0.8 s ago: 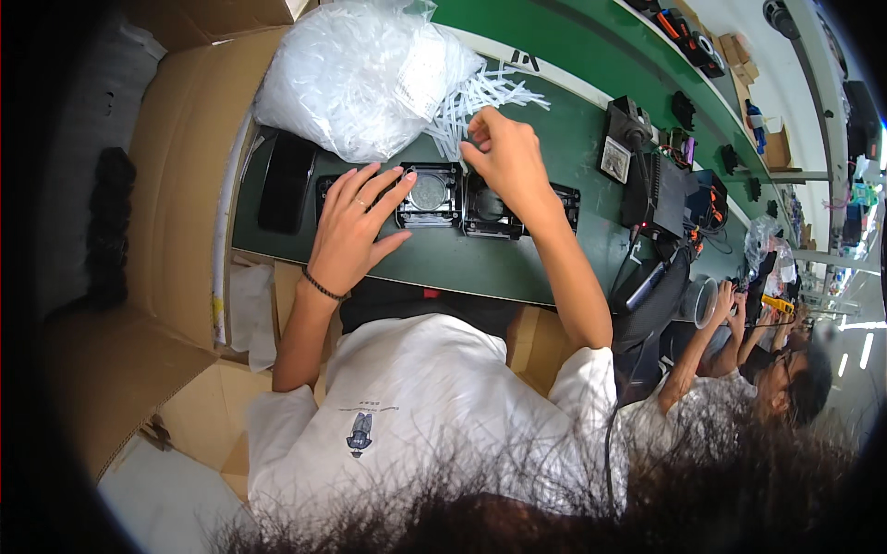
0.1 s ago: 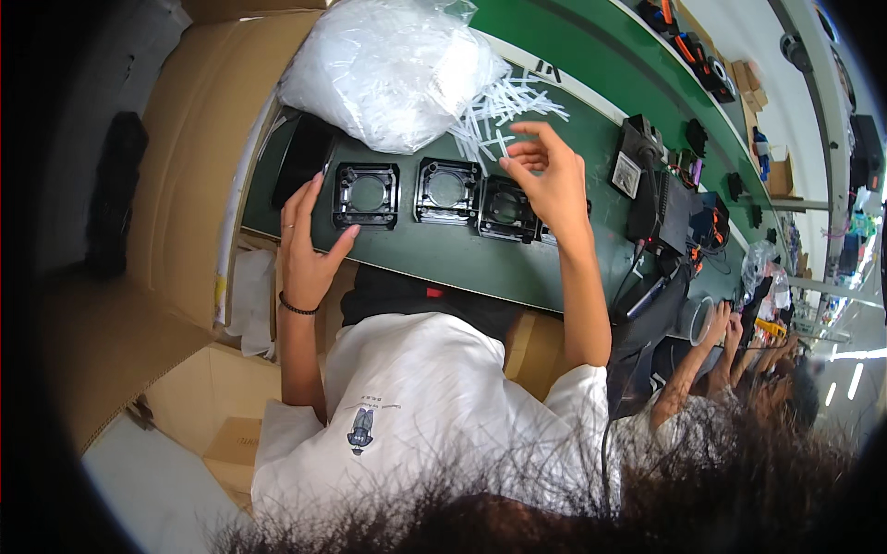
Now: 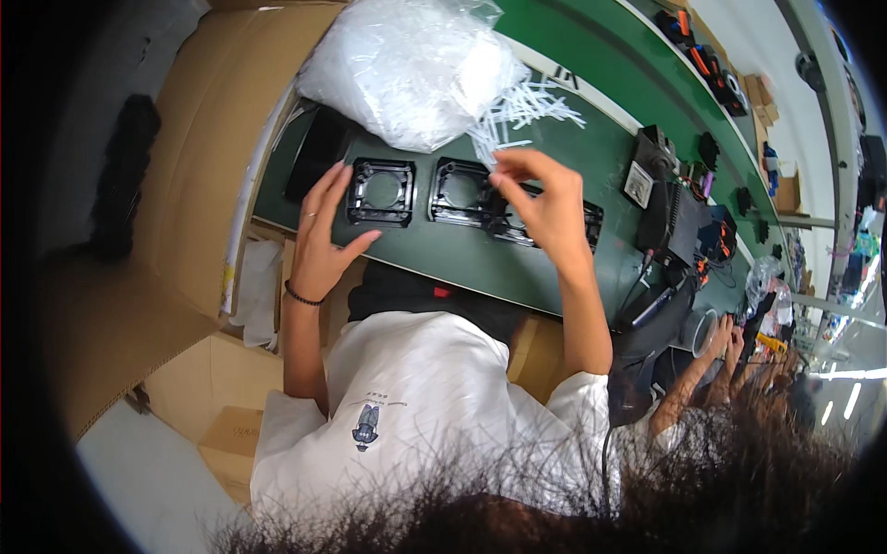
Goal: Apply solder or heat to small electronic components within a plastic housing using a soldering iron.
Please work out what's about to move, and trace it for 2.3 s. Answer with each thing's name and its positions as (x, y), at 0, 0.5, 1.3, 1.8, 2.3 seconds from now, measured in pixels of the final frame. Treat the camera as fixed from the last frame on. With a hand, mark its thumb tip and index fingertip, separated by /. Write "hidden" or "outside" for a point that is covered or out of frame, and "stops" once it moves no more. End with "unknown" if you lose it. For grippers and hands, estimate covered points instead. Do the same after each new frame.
thin white plastic strip: (489, 161) (374, 213) (379, 216) hidden hidden
black corded soldering iron: (668, 175) (668, 175) (668, 175) (668, 175) (670, 196)
left hand: (366, 225)/(343, 165) (361, 228)/(367, 177) (362, 224)/(369, 175) (420, 227)/(436, 173) (532, 246)/(580, 190)
right hand: (498, 181)/(497, 156) (394, 233)/(373, 217) (400, 241)/(379, 218) (606, 243)/(617, 223) (655, 184)/(659, 176)

